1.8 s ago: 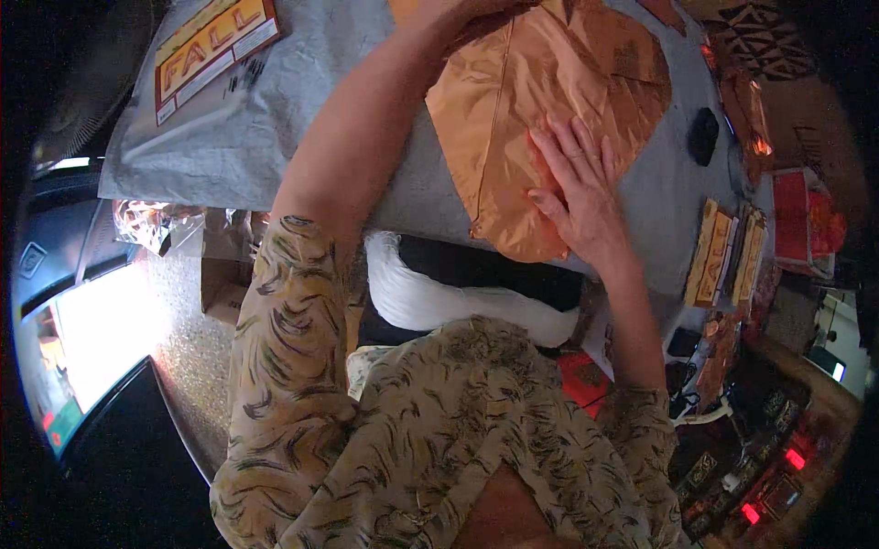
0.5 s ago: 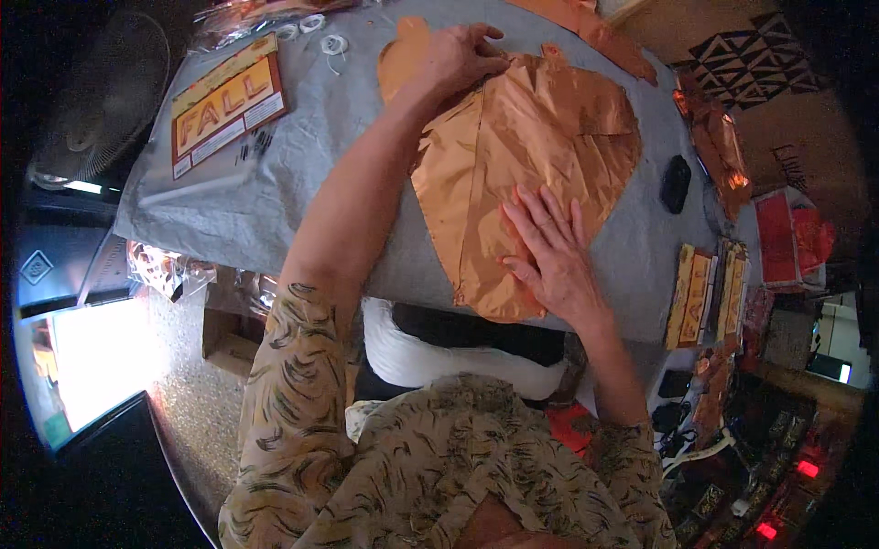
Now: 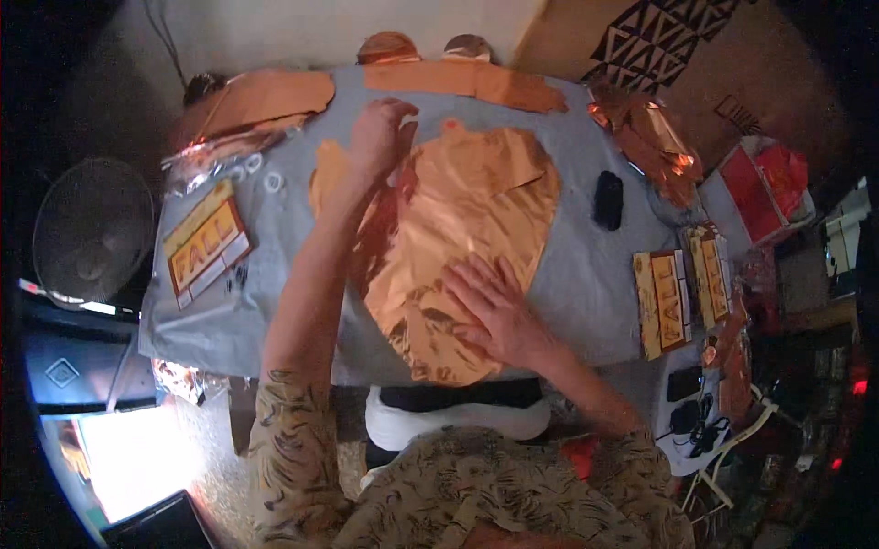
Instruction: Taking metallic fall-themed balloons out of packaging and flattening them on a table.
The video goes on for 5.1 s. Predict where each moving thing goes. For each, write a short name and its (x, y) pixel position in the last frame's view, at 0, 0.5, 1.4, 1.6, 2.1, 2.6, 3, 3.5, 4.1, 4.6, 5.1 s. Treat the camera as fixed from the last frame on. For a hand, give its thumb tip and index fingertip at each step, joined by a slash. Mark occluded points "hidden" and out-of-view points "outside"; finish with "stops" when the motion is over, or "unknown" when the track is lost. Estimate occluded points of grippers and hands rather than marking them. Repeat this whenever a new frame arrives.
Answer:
copper foil leaf-shaped balloon: (474, 81) (474, 81) (504, 83) (502, 82) (496, 29) outside (525, 10) (551, 230) (491, 288) (473, 287) (462, 279)
left hand: (423, 120)/(423, 105) (492, 111)/(489, 113) (506, 98)/(487, 98) (505, 94)/(488, 96) (472, 24)/(474, 32) outside outside (436, 205)/(416, 178) (431, 268)/(424, 255) (430, 270)/(424, 245) (422, 267)/(416, 204)
right hand: (469, 330)/(457, 273) (538, 215)/(539, 165) (540, 112)/(528, 87) (533, 113)/(527, 96) (497, 103)/(506, 84) (495, 88)/(502, 75) outside (589, 251)/(579, 231) (493, 334)/(497, 319) (491, 284)/(493, 239) (468, 270)/(456, 234)

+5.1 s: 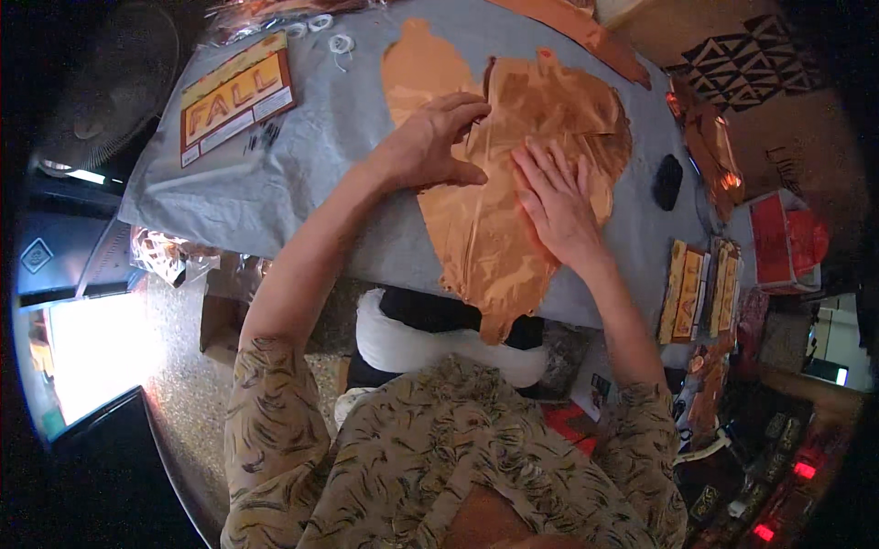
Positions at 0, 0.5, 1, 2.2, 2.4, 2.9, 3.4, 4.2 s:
left hand: (475, 175)/(488, 107) (454, 174)/(460, 167) (458, 224)/(451, 205) (469, 210)/(450, 196) (467, 210)/(450, 195) (443, 294)/(429, 263) (436, 276)/(427, 246) (456, 161)/(465, 138)

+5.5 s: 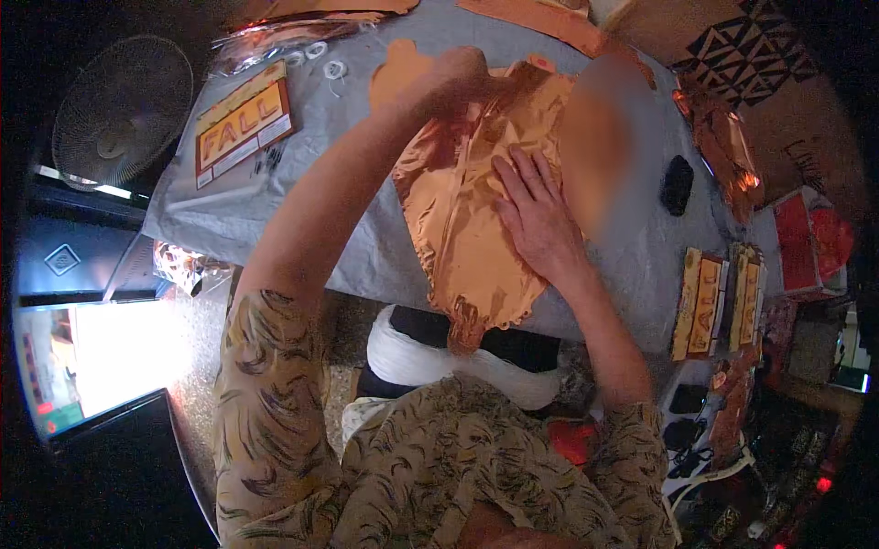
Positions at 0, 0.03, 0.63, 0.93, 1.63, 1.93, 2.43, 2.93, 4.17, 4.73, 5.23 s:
large copper foil letter balloon: (437, 158) (437, 158) (437, 158) (437, 158) (437, 158) (437, 158) (437, 158) (437, 158) (435, 138) (509, 132) (527, 119)
copper foil leaf-shaped balloon: (501, 199) (502, 199) (510, 202) (508, 204) (503, 203) (497, 220) stops
left hand: (516, 87)/(471, 84) (517, 87)/(472, 84) (500, 86)/(487, 75) (493, 84)/(483, 72) (477, 84)/(474, 67) (444, 208)/(451, 187) (441, 217)/(447, 194) (446, 226)/(451, 201) (437, 121)/(394, 102) (463, 138)/(478, 116) (474, 150)/(494, 120)

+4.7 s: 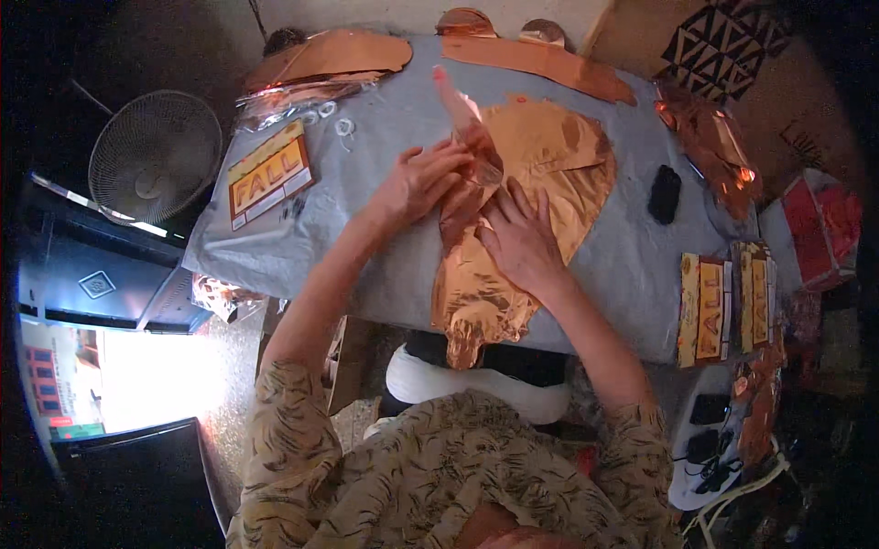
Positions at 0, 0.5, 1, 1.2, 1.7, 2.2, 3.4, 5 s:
large copper foil letter balloon: (474, 172) (498, 163) (495, 166) (493, 169) (497, 182) (500, 182) (508, 184) (526, 188)
left hand: (453, 180)/(465, 159) (466, 189)/(481, 160) (463, 193)/(480, 160) (461, 191)/(479, 160) (469, 196)/(485, 164) (476, 214)/(489, 167) (478, 234)/(489, 162) (480, 219)/(490, 168)
right hand: (483, 231)/(485, 197) (487, 233)/(493, 205) (489, 234)/(495, 206) (484, 242)/(489, 214) (469, 285)/(468, 257) (470, 329)/(444, 300) (502, 288)/(484, 257) (467, 324)/(443, 293)

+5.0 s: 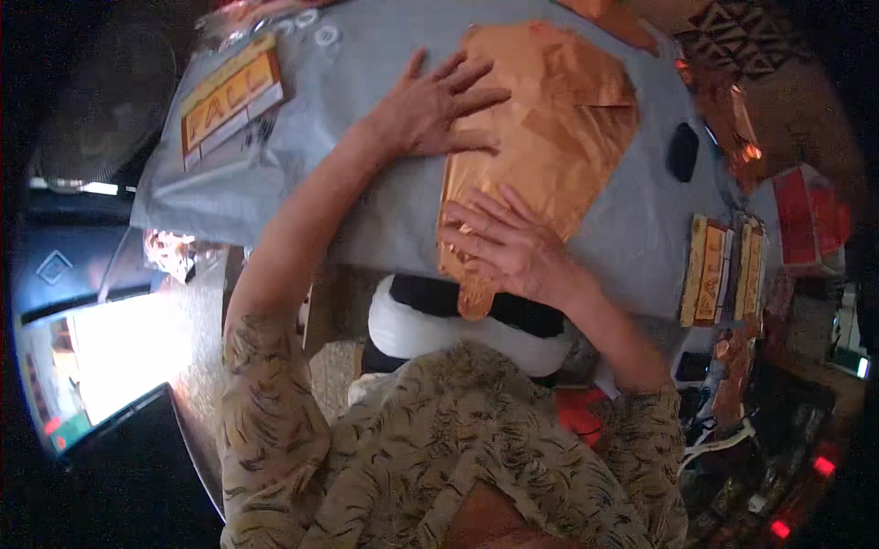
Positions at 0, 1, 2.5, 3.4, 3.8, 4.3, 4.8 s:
large copper foil letter balloon: (529, 117) (529, 117) (529, 117) (545, 126) (544, 124) (548, 121) (540, 109)
left hand: (491, 147)/(507, 91) (521, 115)/(524, 71) (522, 116)/(532, 76) (525, 119)/(532, 74) (528, 119)/(534, 75) (533, 121)/(537, 74) (521, 87)/(531, 44)
right hand: (474, 268)/(448, 232) (473, 255)/(459, 214) (496, 229)/(527, 183) (595, 84)/(611, 89) (603, 92)/(620, 98) (573, 114)/(582, 85) (534, 139)/(540, 108)

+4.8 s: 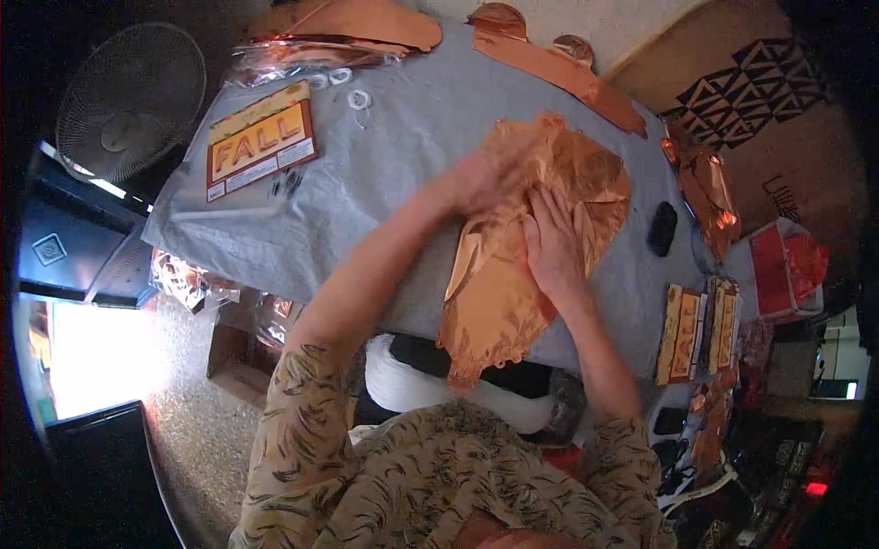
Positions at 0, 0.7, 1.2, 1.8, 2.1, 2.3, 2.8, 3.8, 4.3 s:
large copper foil letter balloon: (538, 192) (532, 183) (532, 183) (535, 195) (537, 194) (530, 191) (524, 187) (458, 191) (452, 219)
copper foil leaf-shaped balloon: (505, 268) (505, 268) (505, 268) (505, 268) (505, 268) (505, 268) (505, 268) (505, 268) (516, 250)
left hand: (524, 173)/(536, 132) (479, 165)/(467, 129) (508, 225)/(504, 170) (477, 227)/(468, 208) (497, 237)/(481, 228) (479, 224)/(464, 220) (456, 245)/(444, 238) (471, 155)/(462, 152) (530, 137)/(498, 127)

